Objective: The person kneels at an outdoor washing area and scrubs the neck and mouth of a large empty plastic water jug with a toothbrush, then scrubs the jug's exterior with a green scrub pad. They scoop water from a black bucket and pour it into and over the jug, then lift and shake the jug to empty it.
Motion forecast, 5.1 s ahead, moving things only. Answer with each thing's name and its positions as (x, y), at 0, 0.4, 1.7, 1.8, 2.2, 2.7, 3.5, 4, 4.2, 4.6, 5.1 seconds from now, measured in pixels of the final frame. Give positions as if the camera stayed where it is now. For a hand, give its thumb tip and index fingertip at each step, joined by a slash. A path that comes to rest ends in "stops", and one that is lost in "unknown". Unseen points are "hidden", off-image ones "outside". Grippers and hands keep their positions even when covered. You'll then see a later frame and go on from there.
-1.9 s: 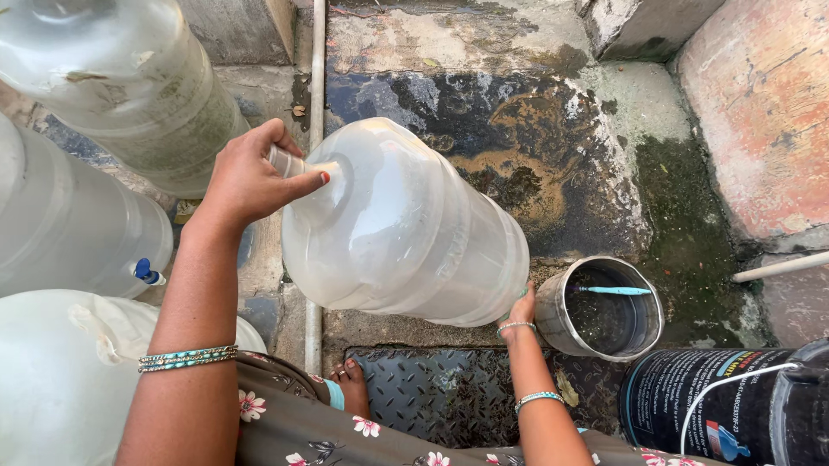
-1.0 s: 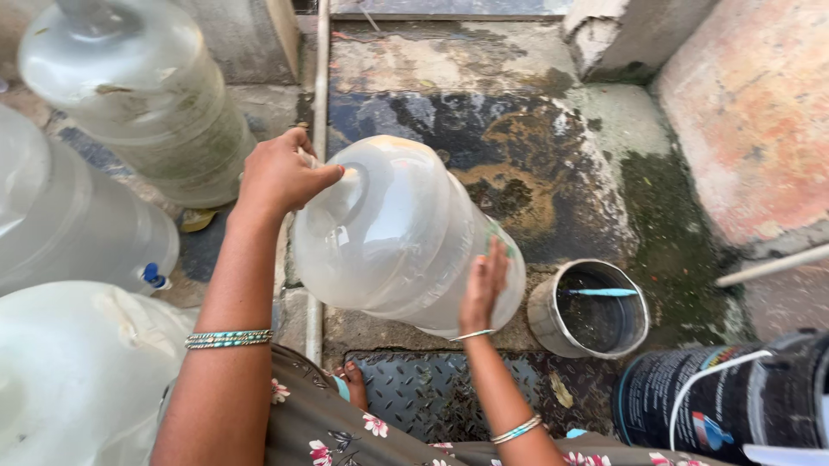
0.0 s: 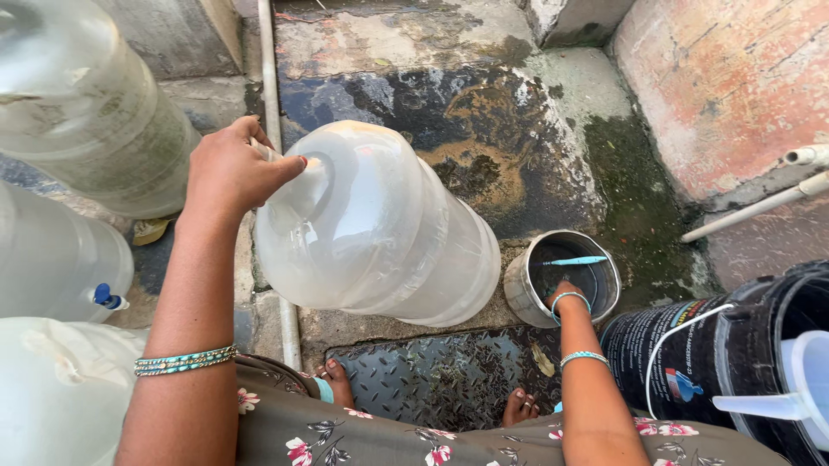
large clear plastic water jug: (373, 225) (371, 226) (383, 226) (382, 224) (381, 229) (382, 231) (391, 231) (392, 235) (390, 240) (387, 232) (395, 229)
green scrub pad: (536, 249) (559, 256) (406, 265) (405, 261) (438, 214) (507, 216) (508, 215) (366, 211) (408, 147) (578, 253) (556, 278)
left hand: (303, 166)/(261, 148) (304, 166)/(262, 149) (324, 154)/(284, 135) (323, 155)/(286, 138) (336, 156)/(303, 138) (328, 154)/(294, 138) (343, 157)/(311, 139) (347, 147)/(314, 142) (345, 157)/(315, 152) (329, 150)/(293, 140) (337, 151)/(306, 140)
right hand: (537, 297)/(555, 281) (574, 246)/(570, 233) (385, 289)/(395, 248) (388, 295)/(396, 254) (433, 241)/(446, 195) (534, 200)/(530, 198) (531, 212)/(533, 171) (359, 247)/(359, 200) (407, 159)/(405, 137) (579, 227)/(574, 228) (566, 248)/(559, 257)

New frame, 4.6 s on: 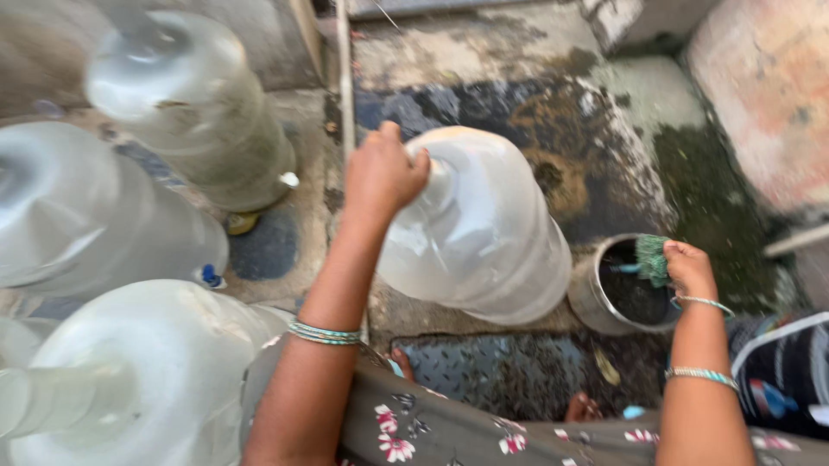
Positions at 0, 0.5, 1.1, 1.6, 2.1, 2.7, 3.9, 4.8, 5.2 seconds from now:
large clear plastic water jug: (470, 225) (479, 222) (481, 225) (487, 227) (492, 230) (497, 224) (479, 226) (477, 235) (477, 234)
green scrub pad: (652, 259) (628, 283) (684, 273) (707, 266) (582, 144) hidden (564, 236) (493, 235) (502, 237)
left hand: (424, 148)/(392, 140) (432, 149)/(404, 139) (438, 150)/(410, 139) (454, 152)/(425, 141) (471, 159)/(434, 145) (474, 147)/(445, 151) (452, 156)/(429, 141) (459, 166)/(437, 152) (467, 165)/(444, 150)
right hand: (653, 232)/(647, 234) (638, 253)/(630, 262) (709, 248)/(703, 236) (720, 236)/(682, 259) (579, 121)/(587, 103) (363, 231)/(377, 187) (572, 213)/(561, 201) (513, 190)/(487, 173) (528, 185)/(494, 185)

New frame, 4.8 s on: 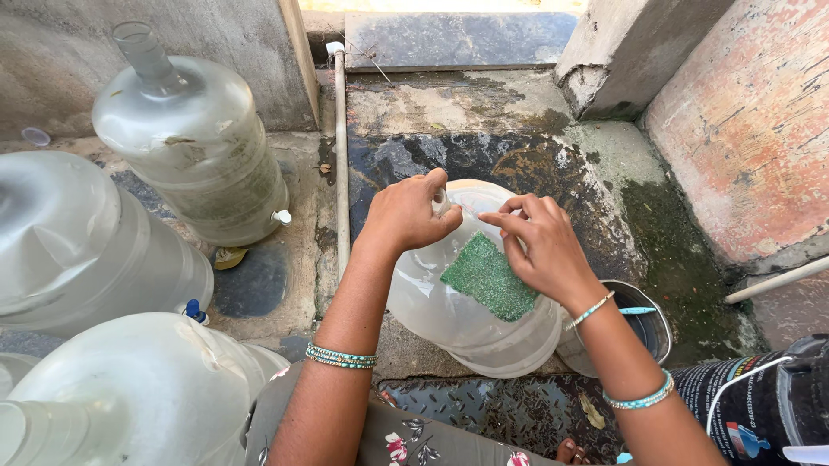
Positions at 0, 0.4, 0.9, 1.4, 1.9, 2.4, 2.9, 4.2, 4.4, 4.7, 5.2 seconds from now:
large clear plastic water jug: (471, 277) (471, 276) (481, 274) (482, 272) (477, 271) (455, 261) (450, 245) (445, 249) (448, 261) (447, 267) (457, 263)
green scrub pad: (490, 277) (497, 279) (499, 283) (499, 283) (474, 255) (553, 280) (505, 290) (537, 325) (540, 334) (537, 331) (510, 245)
left hand: (456, 213)/(435, 199) (464, 213)/(442, 198) (463, 215)/(442, 196) (452, 217)/(429, 197) (445, 217)/(422, 199) (398, 198)/(374, 188) (386, 188)/(359, 173) (366, 177)/(353, 179) (374, 183)/(361, 183) (391, 193)/(365, 190) (410, 187)/(391, 184)
right hand: (505, 236)/(482, 220) (518, 233)/(487, 231) (640, 276)/(658, 273) (592, 321)/(606, 321) (474, 279)/(471, 236) (549, 280)/(547, 265) (485, 318)/(509, 284) (577, 290)/(547, 301) (581, 293)/(556, 304) (575, 296)/(557, 305) (533, 252)/(516, 222)

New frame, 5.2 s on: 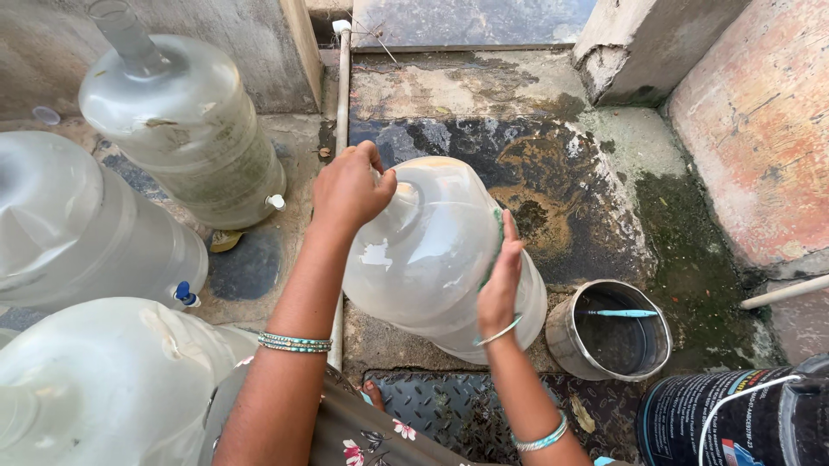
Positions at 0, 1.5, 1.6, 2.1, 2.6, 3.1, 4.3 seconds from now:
large clear plastic water jug: (440, 256) (463, 280) (458, 275) (464, 261) (469, 260) (466, 249) (436, 257)
green scrub pad: (496, 239) hidden (504, 213) (455, 294) (421, 265) (540, 235) (520, 258)
left hand: (392, 175)/(374, 171) (452, 193)/(466, 170) (455, 192)/(465, 169) (461, 186)/(448, 182) (473, 184)/(460, 181) (477, 208)/(462, 185) (389, 175)/(383, 173)
right hand: (518, 248)/(506, 215) (462, 212)/(453, 198) (453, 244)/(467, 196) (380, 307)/(409, 258) (370, 288)/(388, 239) (522, 296)/(530, 241) (533, 281)/(526, 250)

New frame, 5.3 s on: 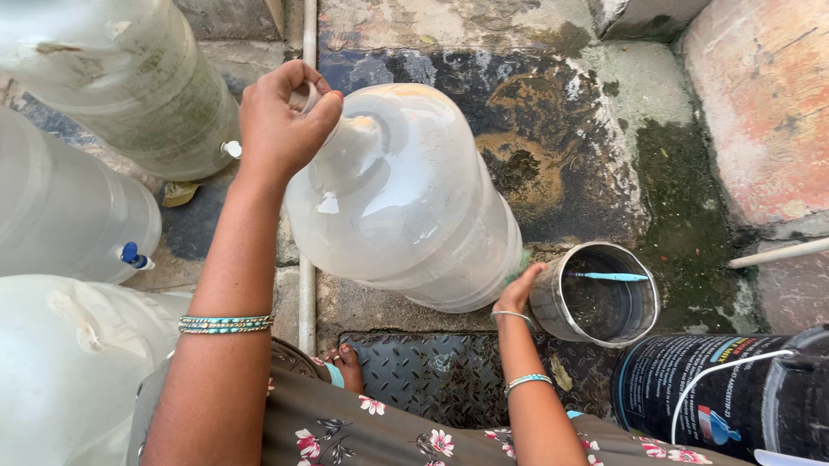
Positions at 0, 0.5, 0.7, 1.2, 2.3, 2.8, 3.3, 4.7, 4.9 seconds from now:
large clear plastic water jug: (399, 199) (404, 217) (400, 218) (404, 207) (410, 198) (436, 206) (451, 207) (437, 257) (433, 254)
green scrub pad: (518, 269) (533, 281) (528, 276) (462, 218) (453, 238) (451, 201) (520, 216) (507, 331) (507, 331)
translucent plastic mug with handle: (795, 460) (795, 460) (795, 460) (795, 460) (795, 460) (795, 460) (795, 460) (809, 450) (763, 462)
left hand: (334, 98)/(321, 98) (337, 97)/(305, 103) (336, 111)/(298, 101) (325, 103)/(297, 101) (355, 114)/(326, 91) (424, 137)/(381, 114) (468, 166)/(442, 114) (439, 191)/(416, 141) (422, 192)/(406, 156)
right hand: (547, 263)/(538, 261) (561, 254)/(542, 258) (556, 250)/(544, 256) (434, 277)/(460, 218) (416, 296)/(451, 235) (408, 277)/(425, 218) (507, 255)/(513, 233) (753, 430)/(767, 414) (706, 408)/(702, 390)

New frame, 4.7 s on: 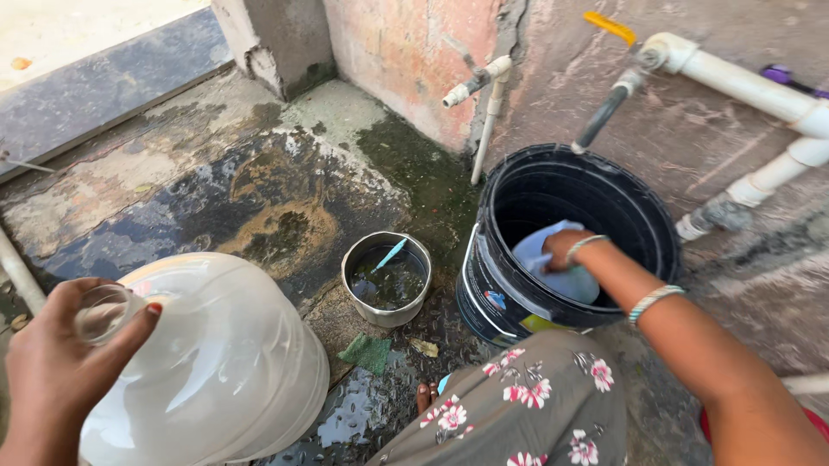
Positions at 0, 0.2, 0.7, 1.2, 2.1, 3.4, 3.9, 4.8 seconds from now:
large clear plastic water jug: (205, 360) (196, 360) (188, 364) (177, 381) (191, 361) (200, 356) (199, 357) (199, 349)
translucent plastic mug with handle: (554, 263) (558, 289) (552, 252) (612, 187) (113, 252) (90, 244) (266, 209) (549, 236)
left hand: (151, 313)/(100, 292) (134, 326)/(98, 310) (155, 320)/(105, 294) (182, 295)/(128, 263) (194, 273)/(170, 247) (208, 297)/(159, 256) (205, 301)/(142, 268) (156, 357)/(81, 308)
right hand: (545, 273)/(548, 257) (526, 282)/(520, 272) (553, 260)/(572, 258) (624, 192)/(641, 192) (186, 249)/(207, 211) (153, 288)/(160, 261) (284, 253)/(311, 223) (533, 250)/(552, 244)

